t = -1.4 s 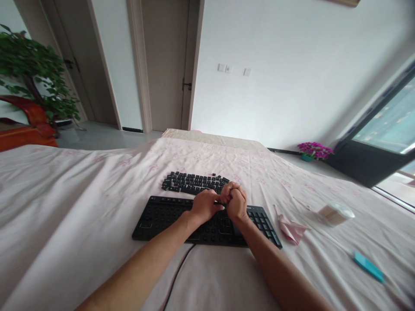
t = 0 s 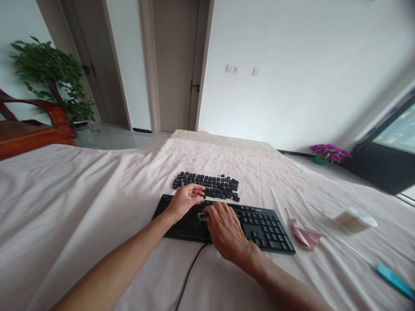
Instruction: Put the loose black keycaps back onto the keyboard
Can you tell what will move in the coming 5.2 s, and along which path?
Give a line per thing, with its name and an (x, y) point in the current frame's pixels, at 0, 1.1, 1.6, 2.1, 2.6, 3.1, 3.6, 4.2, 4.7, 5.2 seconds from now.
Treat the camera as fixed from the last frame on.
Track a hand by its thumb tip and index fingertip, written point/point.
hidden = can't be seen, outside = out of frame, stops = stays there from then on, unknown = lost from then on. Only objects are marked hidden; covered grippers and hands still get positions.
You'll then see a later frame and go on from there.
wire keycap puller with black handle: (209, 218) (216, 224) stops
small black keycap: (203, 193) (218, 195) (224, 200) (226, 203) (226, 203) hidden hidden hidden hidden hidden
left hand: (204, 199)/(204, 189) (206, 195)/(204, 184) (175, 185)/(175, 183) stops
right hand: (211, 220)/(205, 217) (222, 197)/(217, 195) (228, 200)/(225, 198) (229, 204)/(225, 204) (229, 203)/(228, 210) (231, 213)/(226, 210) (237, 193)/(229, 193) (238, 182)/(233, 180) (238, 189)/(233, 188) (233, 175)/(227, 174)

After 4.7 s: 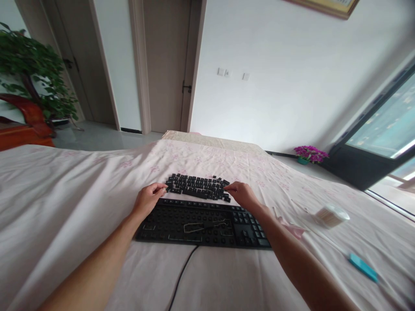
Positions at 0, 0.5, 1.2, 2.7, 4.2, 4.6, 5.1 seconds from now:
small black keycap: (214, 176) (214, 176) (212, 174) (186, 192) (223, 206) stops
left hand: (165, 190)/(167, 187) (165, 189)/(167, 187) (165, 189)/(168, 187) (186, 188)/(187, 191) (158, 194)/(159, 192) stops
right hand: (229, 190)/(224, 189) (224, 176)/(219, 175) (213, 174)/(211, 174) (191, 191)/(185, 190) (226, 205)/(222, 204) (225, 206)/(221, 206) (225, 210)/(223, 213)

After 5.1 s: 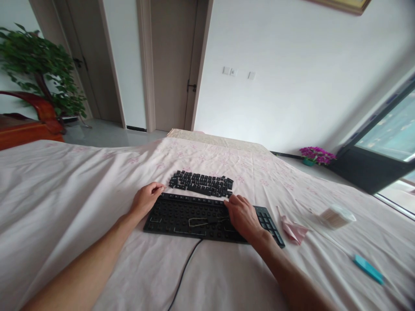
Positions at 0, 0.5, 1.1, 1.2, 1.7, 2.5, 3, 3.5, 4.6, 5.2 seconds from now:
right hand: (229, 206)/(227, 209) (230, 204)/(226, 203) (230, 202)/(226, 201) (229, 203)/(226, 202) (230, 202)/(226, 202) (232, 210)/(227, 207) (237, 204)/(227, 204) (230, 214)/(226, 214) (226, 174)/(224, 175) (230, 185)/(227, 183)

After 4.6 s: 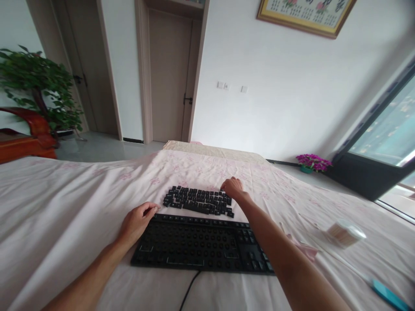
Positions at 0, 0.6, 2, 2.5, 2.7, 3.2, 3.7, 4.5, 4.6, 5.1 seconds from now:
black wired keyboard: (207, 244) (207, 244) (207, 244) (207, 244) (207, 246) (213, 243) (217, 240) stops
left hand: (157, 208)/(158, 209) (156, 208)/(158, 209) (156, 209)/(158, 209) (155, 208)/(158, 203) (153, 209)/(158, 199) (155, 212)/(162, 202) (155, 223)/(162, 211) (142, 211)/(150, 206) (143, 211)/(150, 205) (143, 213)/(151, 210)
right hand: (224, 188)/(222, 189) (228, 201)/(225, 199) (229, 235)/(227, 224) (264, 221)/(262, 214) unknown

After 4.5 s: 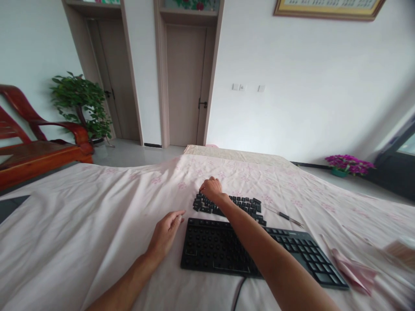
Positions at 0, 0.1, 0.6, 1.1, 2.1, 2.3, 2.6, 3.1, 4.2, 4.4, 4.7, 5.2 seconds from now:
small black keycap: (200, 191) (200, 190) (199, 188) (195, 225) (197, 227) stops
left hand: (180, 215)/(185, 211) (180, 215)/(185, 210) (181, 217)/(187, 215) (182, 219)/(188, 218) stops
right hand: (203, 190)/(201, 190) (203, 190)/(201, 190) (200, 188)/(198, 187) (197, 226)/(194, 223) (198, 230)/(195, 226) (198, 230)/(195, 227) (198, 231)/(195, 228) (197, 234)/(195, 231) (196, 235)/(194, 232) (197, 235)/(194, 231) (198, 234)/(195, 231) (199, 232)/(196, 227)

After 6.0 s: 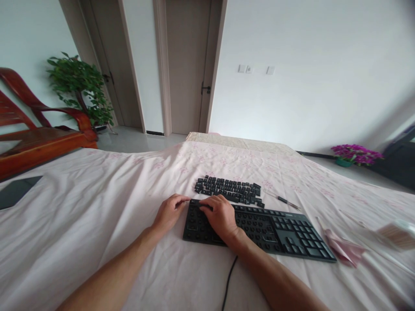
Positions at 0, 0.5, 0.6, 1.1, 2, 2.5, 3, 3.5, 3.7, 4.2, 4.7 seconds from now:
small black keycap: (200, 206) (208, 198) (209, 198) (209, 199) (209, 199) (208, 199) (209, 200) (208, 200) (208, 200) (208, 200) (193, 207)
right hand: (203, 207)/(201, 203) (211, 199)/(209, 197) (211, 199)/(209, 197) (211, 200)/(209, 197) (211, 201)/(208, 198) (211, 201)/(209, 199) (211, 201)/(209, 199) (211, 201)/(208, 199) (211, 201)/(208, 199) (211, 201)/(208, 199) (197, 209)/(193, 206)

